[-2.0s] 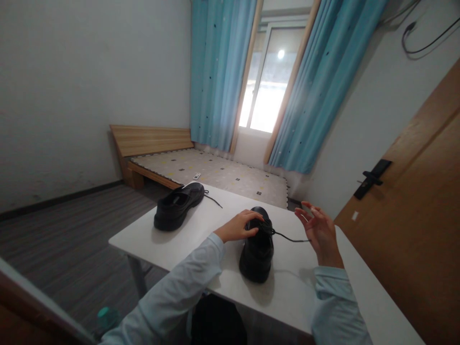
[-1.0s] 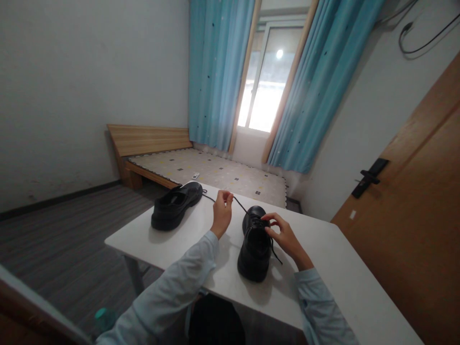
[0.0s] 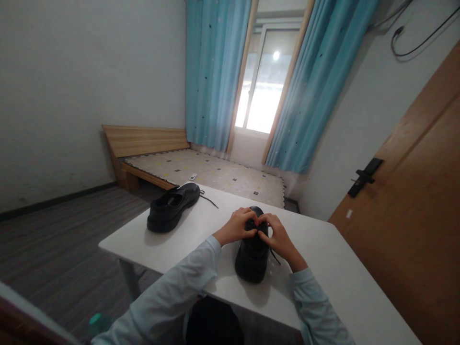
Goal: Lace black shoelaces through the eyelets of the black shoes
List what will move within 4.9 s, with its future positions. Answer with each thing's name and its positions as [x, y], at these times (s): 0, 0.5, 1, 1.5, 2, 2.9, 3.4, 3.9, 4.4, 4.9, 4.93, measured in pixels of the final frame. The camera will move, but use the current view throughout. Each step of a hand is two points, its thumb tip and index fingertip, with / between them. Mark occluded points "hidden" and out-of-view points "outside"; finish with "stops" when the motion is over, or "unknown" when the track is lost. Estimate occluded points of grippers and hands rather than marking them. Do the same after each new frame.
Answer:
black shoelace: [259, 227] [259, 227] [259, 226] [259, 225] [259, 226] [261, 226] [272, 224] [270, 240] [266, 233] stops
right hand: [260, 231]/[257, 226] [261, 229]/[257, 227] [259, 229]/[259, 227] [260, 228]/[260, 227] [260, 231]/[260, 224] [262, 225]/[263, 224] [290, 215]/[290, 210] [271, 218]/[272, 220] [260, 225]/[263, 227] stops

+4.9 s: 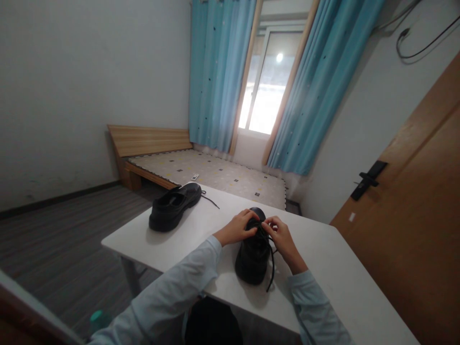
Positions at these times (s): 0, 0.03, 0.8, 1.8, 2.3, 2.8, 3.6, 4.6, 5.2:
black shoelace: [266, 234] [266, 234] [266, 225] [269, 217] [270, 234] [259, 225] [256, 224] [258, 224] [253, 218]
left hand: [255, 230]/[259, 222] [255, 230]/[259, 222] [255, 230]/[260, 222] [255, 230]/[260, 221] [256, 230]/[259, 222] [259, 223]/[254, 219] [257, 223]/[253, 223] [257, 227]/[254, 220] [251, 214]/[248, 210]
right hand: [262, 223]/[263, 226] [262, 222]/[263, 226] [269, 222]/[273, 216] [279, 218]/[284, 214] [281, 218]/[282, 212] [264, 226]/[262, 218] stops

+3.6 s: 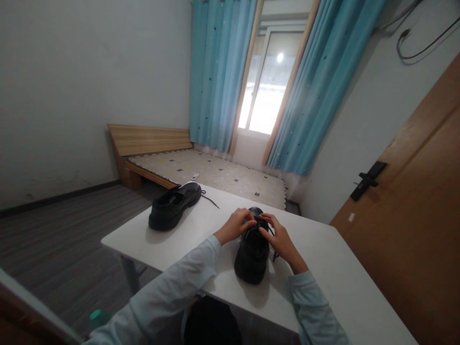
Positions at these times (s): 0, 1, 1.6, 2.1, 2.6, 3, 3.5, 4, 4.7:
black shoelace: [255, 223] [257, 223] [252, 218] [251, 216] [250, 214] [254, 220] [263, 227] stops
left hand: [256, 222]/[253, 223] [256, 227]/[253, 219] [250, 214]/[247, 209] [247, 212]/[248, 209] [239, 206]/[244, 206] [251, 213]/[252, 213] [254, 218]/[254, 218] stops
right hand: [260, 229]/[260, 216] [260, 228]/[259, 217] [261, 228]/[260, 218] [260, 228]/[259, 218] [261, 228]/[259, 218] [261, 228]/[260, 219] [264, 222]/[264, 221] [263, 225]/[264, 225] [262, 222]/[264, 226]

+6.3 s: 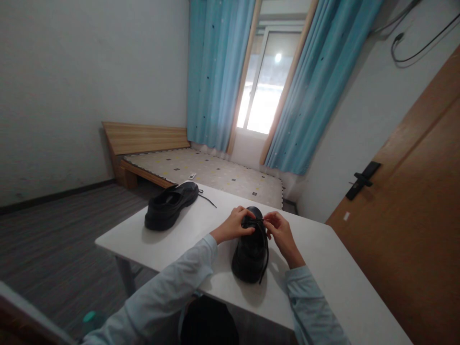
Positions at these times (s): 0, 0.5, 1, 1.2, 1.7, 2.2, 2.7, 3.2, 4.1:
black shoelace: [263, 228] [264, 227] [265, 225] [267, 224] [267, 225] [267, 225] [272, 222] [264, 237] [251, 222]
left hand: [253, 231]/[255, 219] [253, 231]/[254, 219] [252, 230]/[254, 219] [253, 230]/[255, 219] [253, 231]/[255, 219] [253, 231]/[254, 218] [253, 231]/[254, 219] [251, 218]/[250, 217] [250, 216]/[249, 217]
right hand: [263, 221]/[266, 220] [263, 224]/[262, 222] [267, 222]/[269, 225] [271, 221]/[274, 222] [273, 216]/[277, 218] [266, 224]/[271, 227] [281, 220]/[284, 221] [262, 229]/[263, 212] unknown

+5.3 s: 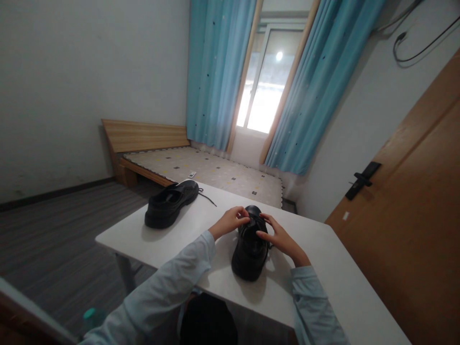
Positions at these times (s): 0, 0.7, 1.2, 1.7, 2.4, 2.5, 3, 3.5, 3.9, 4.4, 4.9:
black shoelace: [250, 220] [251, 218] [251, 217] [246, 217] [245, 210] [245, 210] [244, 208] [252, 216] [258, 218] [263, 219] [268, 218]
left hand: [249, 220]/[247, 219] [252, 214]/[248, 212] [253, 215]/[249, 213] [244, 216]/[244, 215] [238, 199]/[236, 198] [239, 199]/[237, 199] [230, 192]/[235, 202] [246, 208]/[250, 207] [250, 213]/[254, 212] [252, 230]/[255, 211] [251, 229]/[253, 211]
right hand: [258, 233]/[259, 216] [257, 232]/[259, 215] [258, 232]/[259, 215] [257, 232]/[259, 215] [258, 232]/[259, 215] [258, 232]/[260, 215] [259, 232]/[260, 216] [266, 219]/[263, 217] [264, 220]/[264, 221] [266, 217]/[265, 220] [274, 217]/[277, 210]

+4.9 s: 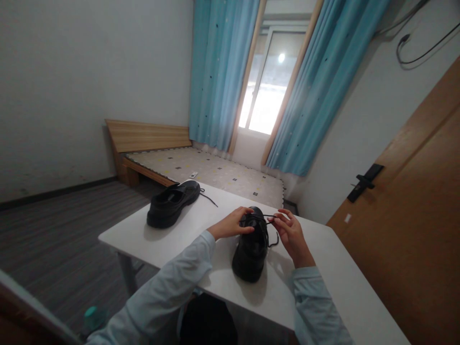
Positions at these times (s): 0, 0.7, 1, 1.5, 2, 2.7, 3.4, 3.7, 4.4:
black shoelace: [270, 219] [275, 221] [271, 221] [270, 222] [270, 220] [274, 220] [279, 217] [283, 215] [266, 225]
right hand: [275, 219]/[279, 211] [285, 217]/[289, 211] [272, 223]/[275, 216] [268, 224]/[271, 226] [278, 218]/[279, 220] [281, 219]/[285, 219] [288, 216]/[292, 218] [293, 216]/[297, 217] [264, 227]/[263, 213]

